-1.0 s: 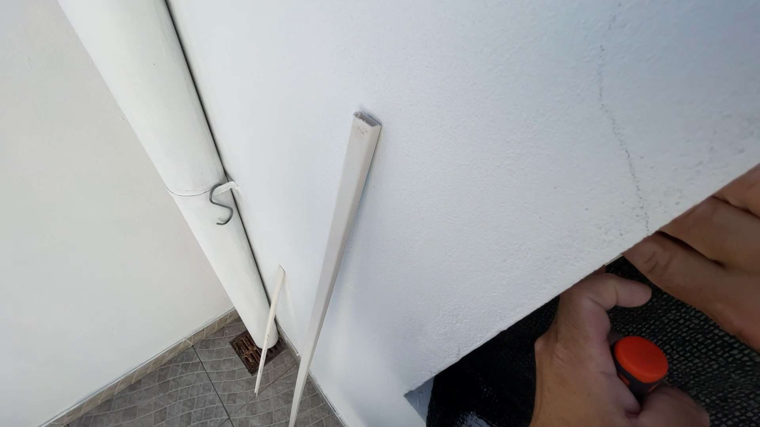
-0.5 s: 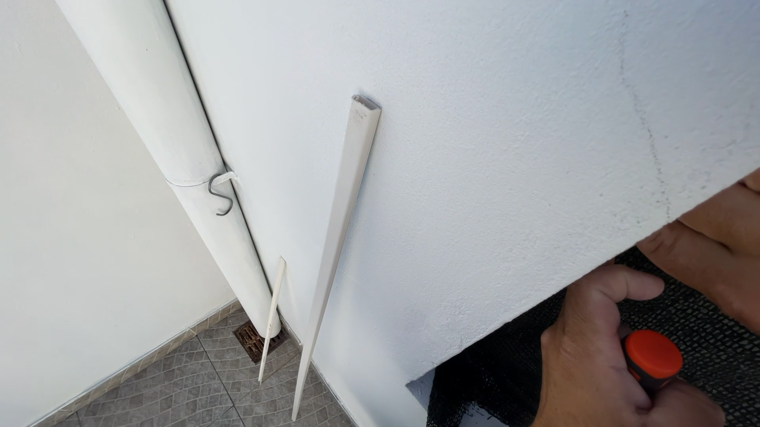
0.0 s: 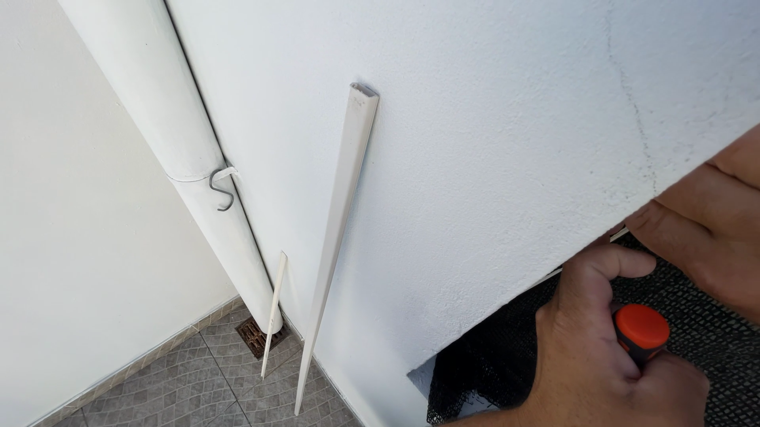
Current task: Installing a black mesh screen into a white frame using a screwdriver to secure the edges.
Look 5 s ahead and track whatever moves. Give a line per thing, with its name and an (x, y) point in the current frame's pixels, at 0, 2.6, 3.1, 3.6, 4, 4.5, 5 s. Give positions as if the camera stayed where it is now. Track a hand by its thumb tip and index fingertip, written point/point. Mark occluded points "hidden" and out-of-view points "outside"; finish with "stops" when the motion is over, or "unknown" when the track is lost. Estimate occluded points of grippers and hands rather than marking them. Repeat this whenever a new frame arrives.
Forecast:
orange and black screwdriver: (640, 332) (605, 333) (593, 329) (609, 336) (599, 347) (595, 343) (583, 334)
left hand: (671, 358)/(653, 271) (628, 358)/(625, 268) (616, 345)/(626, 269) (619, 359)/(658, 270) (629, 364)/(623, 240) (617, 360)/(639, 253) (607, 350)/(638, 285)
right hand: (614, 214)/(584, 170) (669, 275)/(675, 286) unknown

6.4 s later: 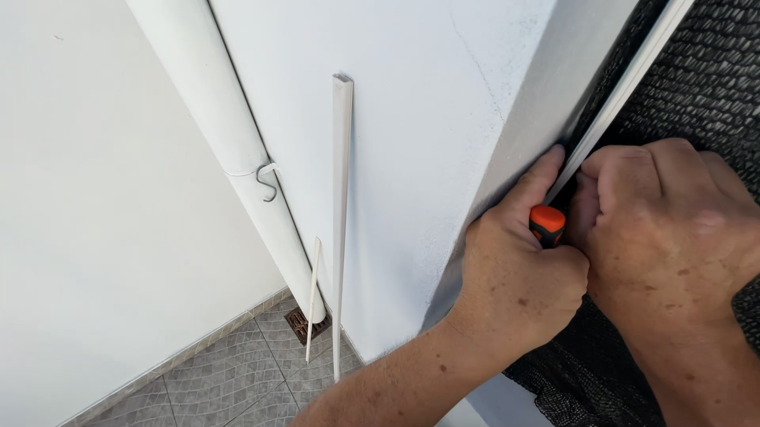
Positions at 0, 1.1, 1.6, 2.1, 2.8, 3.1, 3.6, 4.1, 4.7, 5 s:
orange and black screwdriver: (546, 227) (553, 218) (546, 247) (533, 250) (534, 249) (535, 251) (538, 252) (560, 255) (549, 254) (549, 257)
left hand: (564, 260)/(559, 153) (564, 248)/(560, 145) (551, 266)/(544, 170) (540, 275)/(557, 207) (535, 274)/(544, 230) (536, 277)/(546, 231) (539, 278)/(548, 235) (556, 282)/(555, 240) (550, 273)/(549, 244) (548, 275)/(549, 246)
right hand: (602, 155)/(605, 190) (614, 153)/(624, 183) (607, 172)/(605, 186) (595, 168)/(612, 190) (609, 174)/(612, 187) (613, 169)/(612, 176) (604, 161)/(609, 174) (621, 173)/(601, 183) (619, 176)/(612, 187) (631, 165)/(621, 165)

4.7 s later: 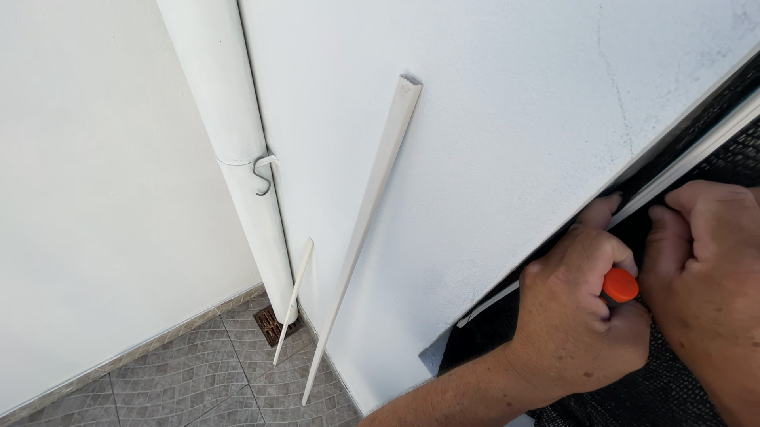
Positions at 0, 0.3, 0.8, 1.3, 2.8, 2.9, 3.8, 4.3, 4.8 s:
orange and black screwdriver: (619, 287) (620, 291) (616, 295) (616, 296) (610, 300) stops
right hand: (672, 212)/(662, 221) (685, 201)/(675, 200) (674, 200)/(678, 227) (686, 229)/(670, 247) (663, 228)/(654, 250) (670, 222)/(662, 229) (660, 213)/(656, 236) (664, 211)/(673, 215) (681, 205)/(667, 226)

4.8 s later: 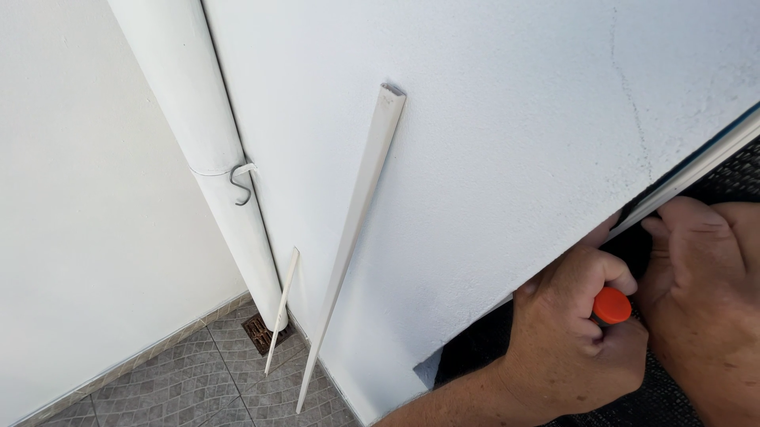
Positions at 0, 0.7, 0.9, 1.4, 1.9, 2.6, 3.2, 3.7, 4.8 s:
orange and black screwdriver: (610, 307) (612, 309) (614, 311) (610, 310) (612, 315) (602, 312) (593, 298) stops
left hand: (610, 323)/(625, 292) (612, 327)/(625, 295) (613, 328)/(630, 296) (613, 327)/(624, 291) (611, 331)/(628, 298) (611, 319)/(627, 297) (609, 302)/(633, 276) (615, 306)/(637, 272) (622, 306)/(638, 266)
right hand: (676, 198)/(662, 220) (672, 206)/(662, 228) (659, 234)/(665, 277) (666, 203)/(662, 211) (669, 204)/(664, 230) (661, 207)/(670, 217) (712, 212)/(664, 219) (710, 202)/(664, 213) (713, 203)/(668, 219)

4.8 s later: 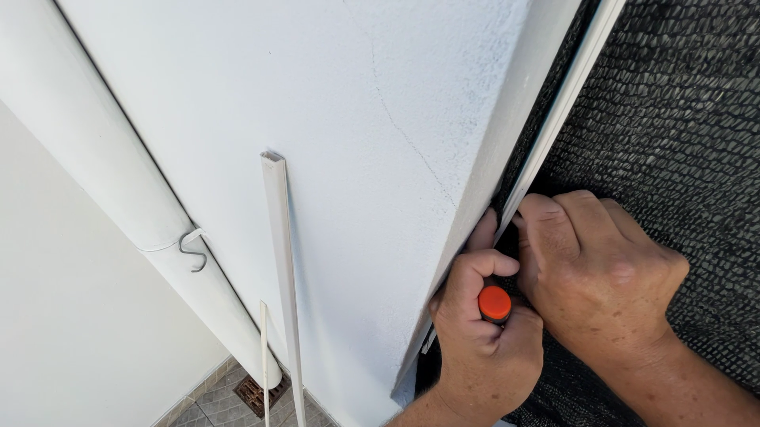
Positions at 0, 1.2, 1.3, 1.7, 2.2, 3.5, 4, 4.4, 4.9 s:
orange and black screwdriver: (494, 306) (488, 337) (483, 335) (501, 332) (631, 331) (598, 266) (613, 258) (627, 256) (677, 275)
small black screw: hidden hidden hidden (512, 209) (512, 209) (512, 209) (527, 210) (538, 210) (573, 222)
left hand: (518, 305)/(515, 269) (508, 334)/(505, 286) (503, 334)/(503, 288) (546, 313)/(535, 321) (698, 409)/(614, 342) (586, 265)/(576, 247) (590, 275)/(577, 263) (548, 282)/(538, 264) (527, 303)/(535, 256)
right hand: (567, 199)/(539, 219) (562, 212)/(545, 245) (531, 188)/(542, 239) (551, 345)/(553, 296) (616, 343)/(656, 319) (608, 303)/(668, 270) (654, 277)/(660, 288) (700, 276)/(664, 298) (742, 295)/(710, 317)

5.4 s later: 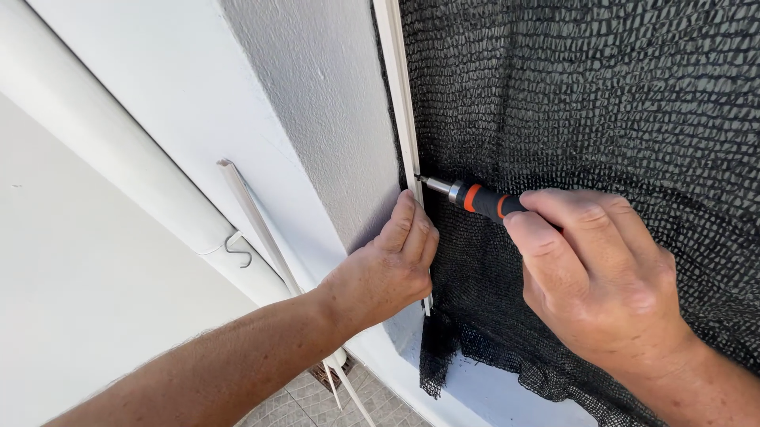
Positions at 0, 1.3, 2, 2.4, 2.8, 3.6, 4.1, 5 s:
orange and black screwdriver: (487, 203) (476, 210) (466, 205) (468, 198) (468, 198) (464, 200) (457, 200) (436, 192)
small black screw: (419, 178) (412, 183) (413, 180) (415, 179) (414, 178) (410, 180) (406, 181) (400, 175)
left hand: (419, 256)/(427, 215) (420, 252)/(421, 218) (420, 263)/(421, 241) (414, 261)/(418, 234) (416, 260)/(419, 234) (414, 262)/(417, 235) stops
right hand: (534, 200)/(518, 219) (498, 232)/(502, 189) (448, 221)/(469, 197) (452, 206)/(492, 202) (446, 211)/(482, 190) (444, 207)/(471, 197) (440, 209)/(474, 204) (459, 171)/(458, 198)

